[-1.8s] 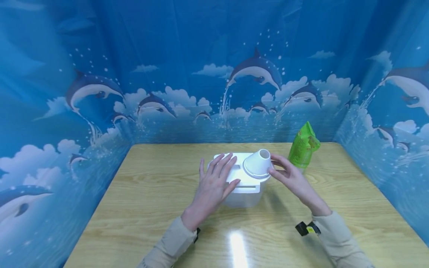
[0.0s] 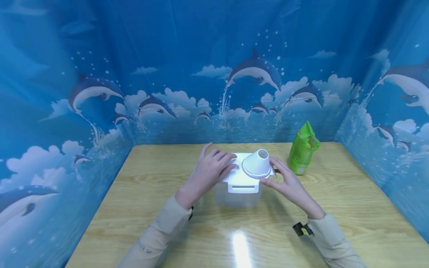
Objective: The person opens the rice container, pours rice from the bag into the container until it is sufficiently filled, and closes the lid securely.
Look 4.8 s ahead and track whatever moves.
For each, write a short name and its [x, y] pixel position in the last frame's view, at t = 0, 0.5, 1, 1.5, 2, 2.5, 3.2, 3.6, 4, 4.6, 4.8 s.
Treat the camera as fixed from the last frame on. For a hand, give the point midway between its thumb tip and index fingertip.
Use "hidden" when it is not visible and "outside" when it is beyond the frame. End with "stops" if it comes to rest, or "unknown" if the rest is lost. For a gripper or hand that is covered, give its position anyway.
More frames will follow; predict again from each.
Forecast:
white container lid with cone spout: [243, 171] [243, 172] [243, 172] [243, 172] [242, 168] [233, 163] [213, 157] [201, 153] [190, 152] [184, 158] [184, 161]
left hand: [235, 163] [236, 167] [236, 167] [236, 168] [234, 163] [224, 159] [206, 155] [192, 152] [181, 152] [175, 160] [175, 161]

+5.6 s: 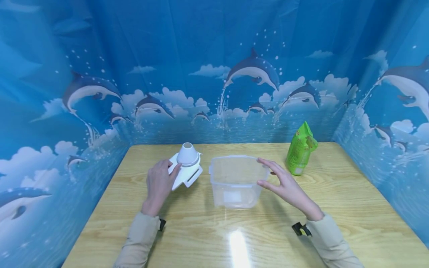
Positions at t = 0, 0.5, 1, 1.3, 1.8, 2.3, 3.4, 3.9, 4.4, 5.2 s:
white container lid with cone spout: [183, 167] [184, 171] [184, 172] [184, 174] [184, 175] [183, 177] [176, 180] stops
left hand: [175, 167] [175, 170] [175, 171] [176, 172] [177, 172] [176, 177] [181, 166] [211, 159] [225, 165] [224, 165]

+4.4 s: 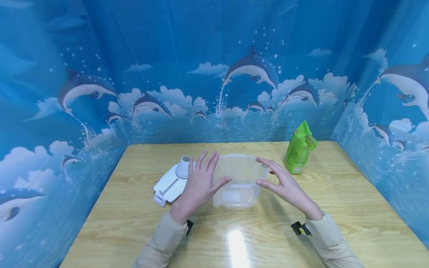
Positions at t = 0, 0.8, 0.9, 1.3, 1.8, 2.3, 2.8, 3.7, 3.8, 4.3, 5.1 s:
green rice bag: [300, 148] [300, 148] [300, 148] [300, 148] [300, 148] [300, 148] [299, 149] [297, 153] [298, 153] [296, 156] [292, 164]
right hand: [258, 170] [258, 169] [258, 169] [263, 164] [304, 142] [305, 143] [297, 150] [299, 152] [299, 152] [298, 156] [294, 165]

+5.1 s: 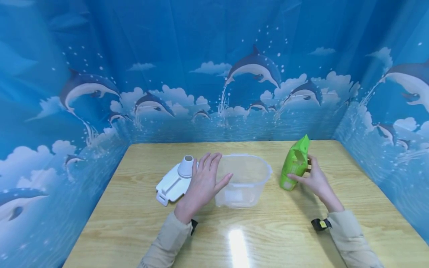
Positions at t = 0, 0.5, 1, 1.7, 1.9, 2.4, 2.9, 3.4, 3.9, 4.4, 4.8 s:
green rice bag: [295, 164] [292, 169] [291, 169] [292, 158] [292, 155] [281, 155] [271, 156] [268, 154] [263, 154] [261, 156] [257, 156]
right hand: [297, 164] [294, 170] [289, 174] [291, 162] [291, 159] [286, 161] [281, 157] [280, 155] [274, 156] [270, 155] [268, 154]

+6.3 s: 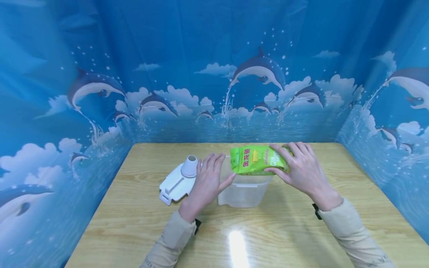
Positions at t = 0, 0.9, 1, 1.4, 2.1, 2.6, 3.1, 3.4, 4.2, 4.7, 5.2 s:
right hand: [268, 158] [269, 159] [269, 159] [270, 160] [268, 160] [265, 162] [267, 162] [272, 161] [278, 156] stops

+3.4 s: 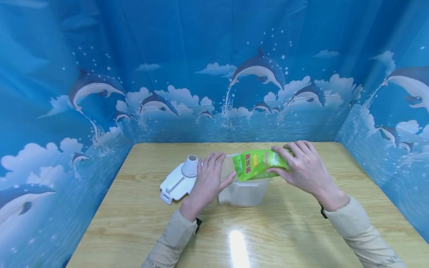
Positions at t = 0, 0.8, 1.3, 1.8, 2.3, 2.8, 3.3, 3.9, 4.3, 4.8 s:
green rice bag: [263, 163] [268, 158] stops
right hand: [271, 160] [278, 155] stops

